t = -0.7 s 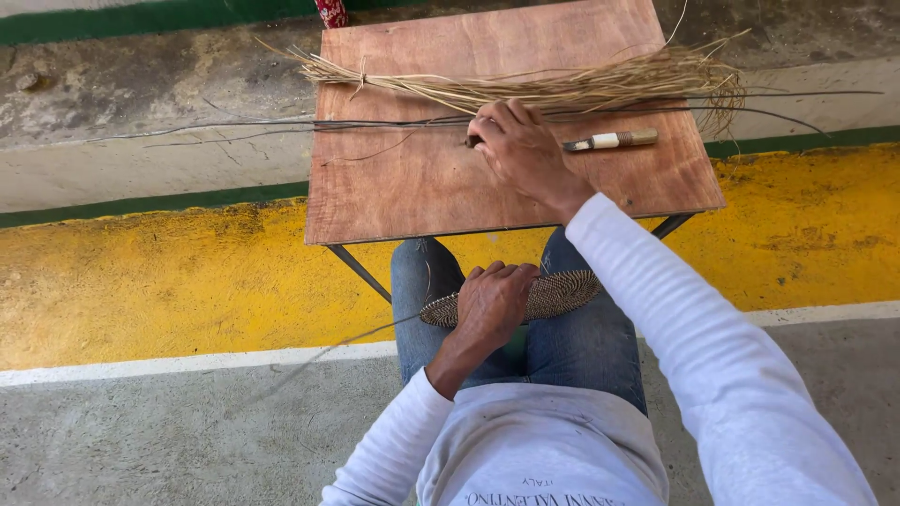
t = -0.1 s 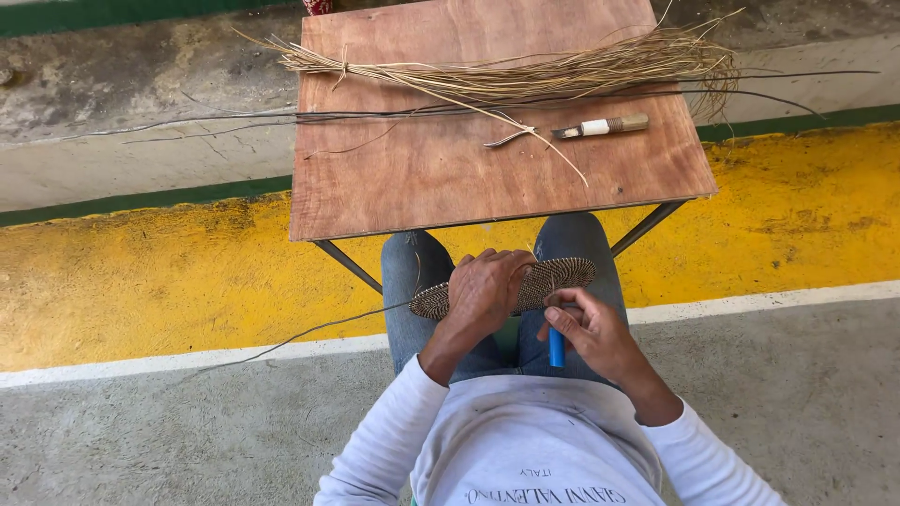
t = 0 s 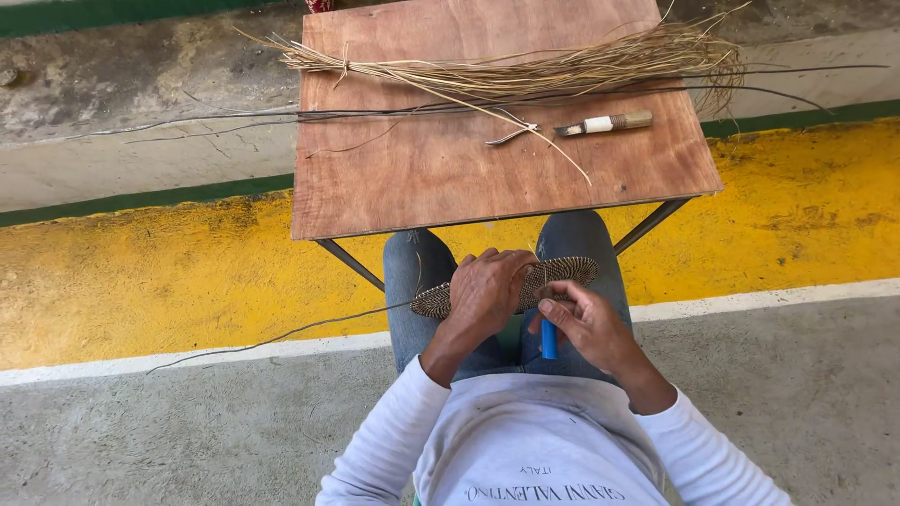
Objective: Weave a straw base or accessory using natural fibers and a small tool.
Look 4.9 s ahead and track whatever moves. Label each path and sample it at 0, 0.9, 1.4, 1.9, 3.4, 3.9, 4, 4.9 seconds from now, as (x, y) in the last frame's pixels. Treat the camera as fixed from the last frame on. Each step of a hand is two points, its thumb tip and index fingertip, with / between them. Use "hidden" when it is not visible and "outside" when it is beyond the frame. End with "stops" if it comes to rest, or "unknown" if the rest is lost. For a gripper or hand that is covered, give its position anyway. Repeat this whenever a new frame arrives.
oval woven straw base: (510, 287) (512, 289) (514, 291) (513, 292) (511, 315) stops
blue-handled awl: (548, 329) (538, 328) (541, 328) (553, 326) (481, 131) stops
knife with white-taped wooden handle: (605, 124) (605, 124) (605, 124) (605, 124) (604, 135) (611, 85) (596, 85) (611, 171)
left hand: (528, 270)/(534, 261) (530, 273)/(533, 264) (527, 284)/(535, 268) (527, 287)/(535, 270) (533, 271)/(537, 268) (534, 275)/(537, 275) (531, 277)/(532, 275) (518, 200)/(511, 183)
right hand: (546, 305)/(538, 297) (547, 305)/(523, 300) (553, 304)/(526, 300) (563, 301)/(532, 299) (600, 144)/(601, 124) (593, 94)/(605, 86) (586, 93)/(591, 75) (588, 179)/(594, 159)

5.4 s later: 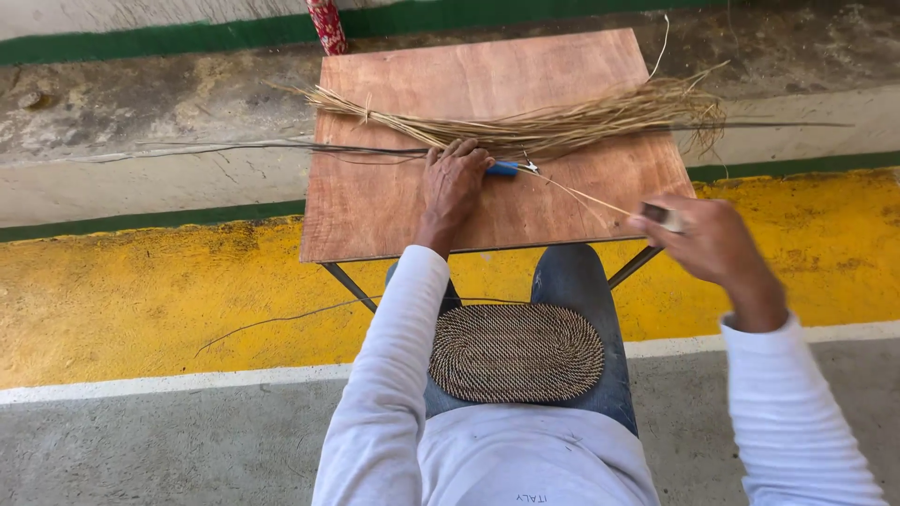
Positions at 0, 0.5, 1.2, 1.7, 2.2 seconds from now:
knife with white-taped wooden handle: (669, 219) (649, 253) (619, 302) (655, 404) (700, 341)
single light straw strand: (588, 197) (587, 241) (586, 310) (558, 306) (529, 249)
left hand: (492, 163)/(486, 158) (492, 161)/(486, 150) (553, 263)/(557, 262) (508, 218)/(514, 218) (518, 271)/(525, 268)
right hand: (640, 224)/(643, 213) (880, 258)/(870, 257) (583, 297)/(573, 297) (622, 413)/(621, 418) (670, 352)/(673, 327)

